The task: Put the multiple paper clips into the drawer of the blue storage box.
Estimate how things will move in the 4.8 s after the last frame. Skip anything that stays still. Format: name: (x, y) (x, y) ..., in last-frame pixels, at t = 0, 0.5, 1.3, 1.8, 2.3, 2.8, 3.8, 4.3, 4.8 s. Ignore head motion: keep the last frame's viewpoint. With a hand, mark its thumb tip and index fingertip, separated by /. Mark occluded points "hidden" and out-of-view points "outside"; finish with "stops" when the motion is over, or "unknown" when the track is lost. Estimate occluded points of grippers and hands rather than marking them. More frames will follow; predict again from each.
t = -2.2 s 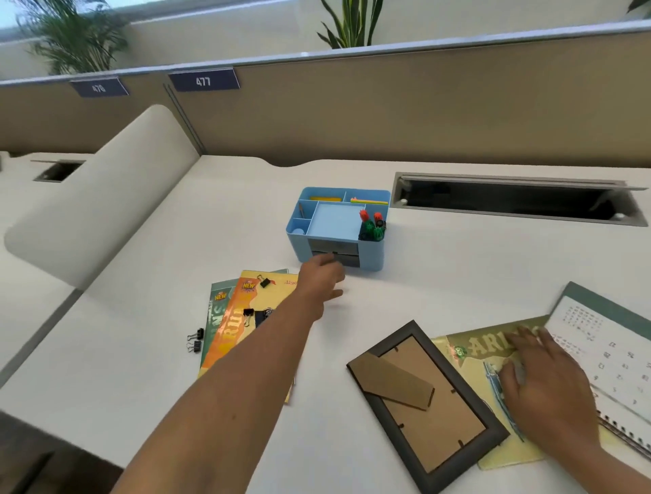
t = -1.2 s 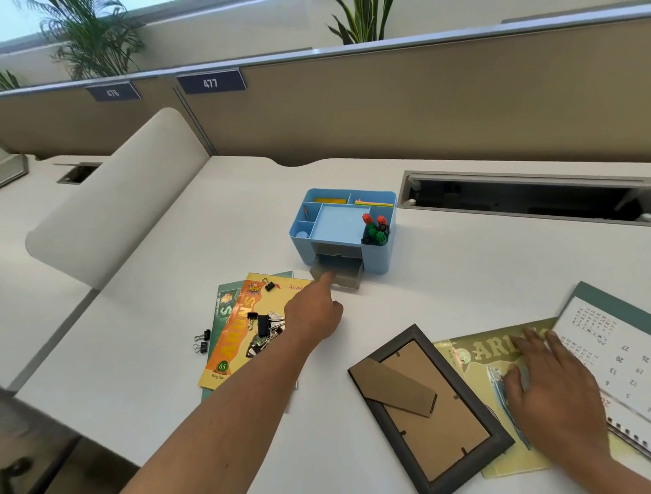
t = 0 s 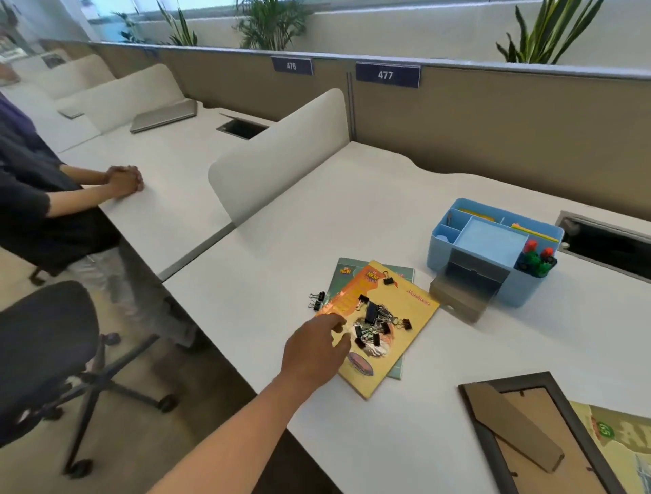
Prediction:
small black binder clip: (315, 306) (315, 306) (308, 290) (322, 289) (364, 284) (445, 279) (455, 289) stops
small black binder clip: (320, 296) (320, 296) (307, 286) (322, 290) (374, 291) (474, 291) (465, 294) stops
small black binder clip: (406, 324) (406, 324) (406, 324) (406, 324) (406, 324) (406, 324) (406, 324) (406, 334) (422, 338)

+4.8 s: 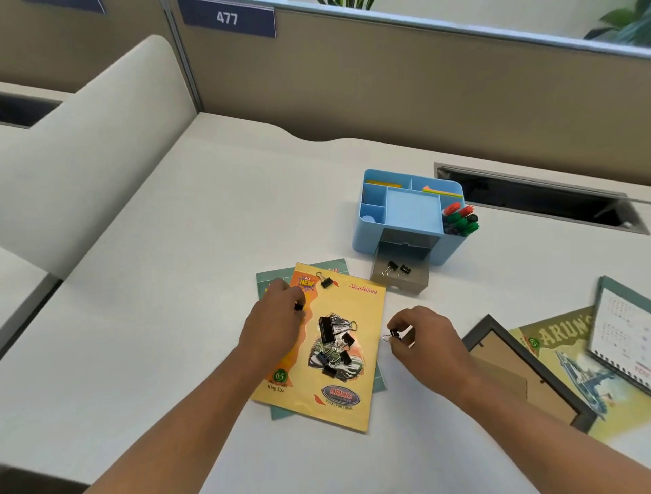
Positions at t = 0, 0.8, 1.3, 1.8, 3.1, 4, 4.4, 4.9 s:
small black binder clip: (299, 306) (390, 260) (387, 273) (387, 273) (387, 273) hidden hidden hidden
small black binder clip: (394, 334) (424, 270) (396, 273) (396, 273) (396, 273) hidden hidden hidden
small black binder clip: (327, 282) hidden hidden (326, 283) (335, 282) (389, 271) (397, 276) (397, 276)
small black binder clip: (348, 339) (348, 339) (348, 339) (348, 339) (378, 330) (413, 266) stops
left hand: (299, 306)/(303, 303) (394, 257)/(390, 253) (368, 252)/(369, 247) (329, 282)/(331, 266) (340, 286)/(340, 280) (390, 259)/(385, 251) (327, 306)/(322, 298) (319, 360)/(318, 338)
right hand: (392, 337)/(387, 329) (421, 273)/(425, 266) (427, 269)/(430, 264) (386, 292)/(385, 288) (378, 329)/(373, 326) (430, 267)/(430, 261) (404, 306)/(406, 303) (355, 363)/(346, 345)

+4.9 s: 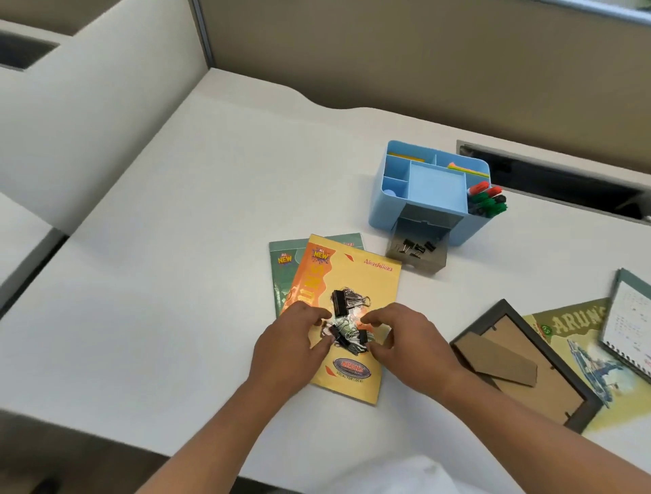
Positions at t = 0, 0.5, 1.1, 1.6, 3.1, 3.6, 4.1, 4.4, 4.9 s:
small black binder clip: (337, 337) (326, 338) (348, 298) (400, 236) (399, 231) (399, 231) (399, 231) (399, 231) hidden
small black binder clip: (363, 337) (372, 341) (400, 308) (440, 261) (432, 256) stops
small black binder clip: (352, 348) (352, 348) (352, 348) (352, 348) (352, 349) (355, 354) (359, 339) (361, 336) (365, 333)
large black binder clip: (341, 303) (341, 303) (341, 303) hidden (340, 304) (335, 292) (367, 271) (388, 249) (407, 239)
left hand: (332, 333)/(332, 311) (337, 339)/(332, 329) (355, 306)/(352, 289) (404, 241)/(402, 228) (355, 315)/(345, 275) (348, 301)/(340, 275) (379, 278)/(371, 256) (400, 255)/(391, 237) (426, 243)/(404, 213)
right hand: (368, 338)/(360, 319) (373, 343)/(366, 334) (397, 315)/(400, 303) (435, 266)/(439, 257) (355, 353)/(351, 344) (358, 354)/(345, 345) (338, 355)/(358, 345) (359, 343)/(357, 322) (359, 353)/(361, 345)

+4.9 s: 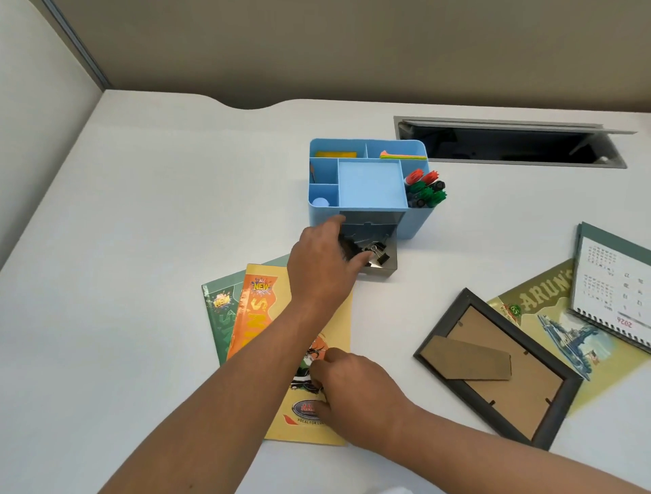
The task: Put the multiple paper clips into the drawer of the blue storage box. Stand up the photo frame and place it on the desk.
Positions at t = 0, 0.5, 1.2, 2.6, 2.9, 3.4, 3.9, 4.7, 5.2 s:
translucent gray drawer: (373, 255) (373, 255) (373, 255) (365, 230) (362, 227) (353, 198) (353, 191) stops
small black binder clip: (322, 367) (325, 362) (373, 261) hidden hidden hidden hidden hidden hidden
left hand: (370, 251)/(341, 221) (316, 283)/(298, 267) (314, 284)/(298, 271) (316, 284)/(299, 271) (315, 285)/(298, 272) (316, 286)/(299, 271) (316, 286)/(299, 272) (314, 284)/(298, 271) (430, 369)/(407, 337)
right hand: (319, 392)/(321, 380) (343, 381)/(331, 377) (379, 275)/(370, 269) (359, 275)/(361, 237) (354, 270)/(361, 216) (347, 243)/(352, 191) (356, 235)/(364, 193) (443, 300)/(447, 266) (549, 369)/(561, 345)

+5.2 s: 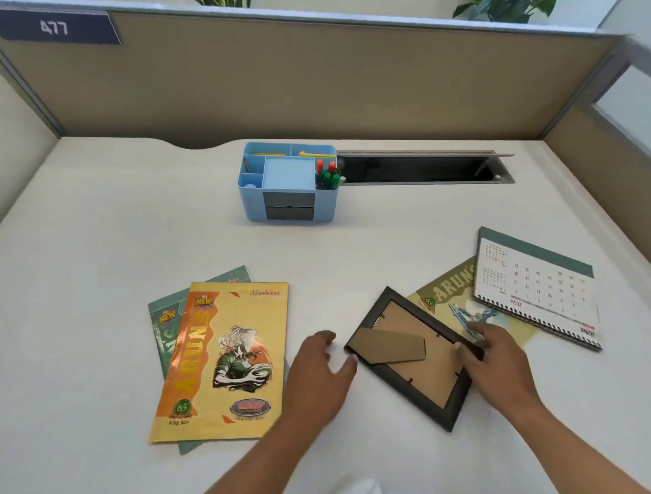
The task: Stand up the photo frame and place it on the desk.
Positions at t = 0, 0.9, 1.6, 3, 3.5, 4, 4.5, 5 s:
dark wooden photo frame: (414, 356) (422, 369) (462, 359) (448, 232) (419, 192) (415, 183) (407, 185) (390, 185)
left hand: (353, 354)/(335, 330) (387, 397)/(363, 326) (414, 379)/(386, 341) (381, 209)/(392, 224) (361, 168)/(379, 182) (380, 181)/(382, 186) (385, 207)/(363, 206) (376, 205)/(351, 206)
right hand: (456, 346)/(465, 325) (473, 413)/(462, 335) (509, 345)/(511, 320) (473, 223)/(487, 204) (438, 174)/(437, 166) (428, 167)/(428, 162) (414, 198)/(415, 188) (398, 218)/(398, 206)

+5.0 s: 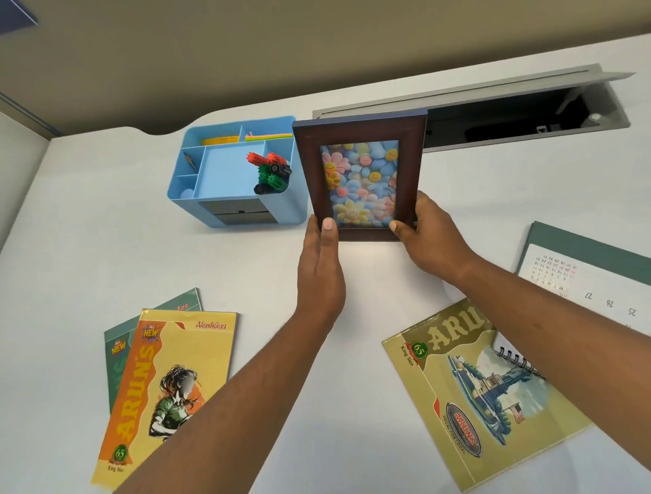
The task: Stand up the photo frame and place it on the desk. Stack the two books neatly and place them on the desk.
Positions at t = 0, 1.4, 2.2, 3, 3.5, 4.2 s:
yellow and orange book: (168, 397) (179, 399) (213, 412) (270, 434) (291, 423) (229, 424)
teal green book: (158, 372) (184, 378) (227, 388) (249, 394) (284, 441) (254, 399)
left hand: (327, 221)/(314, 210) (143, 419)/(114, 411) (172, 413)/(137, 398) (161, 407)/(180, 406) (168, 420)/(202, 420) (166, 451)/(158, 431)
right hand: (390, 218)/(394, 197) (371, 425)/(375, 394) (212, 403)/(226, 403) (294, 431)/(295, 421) (333, 437)/(320, 402) (202, 478)/(217, 416)

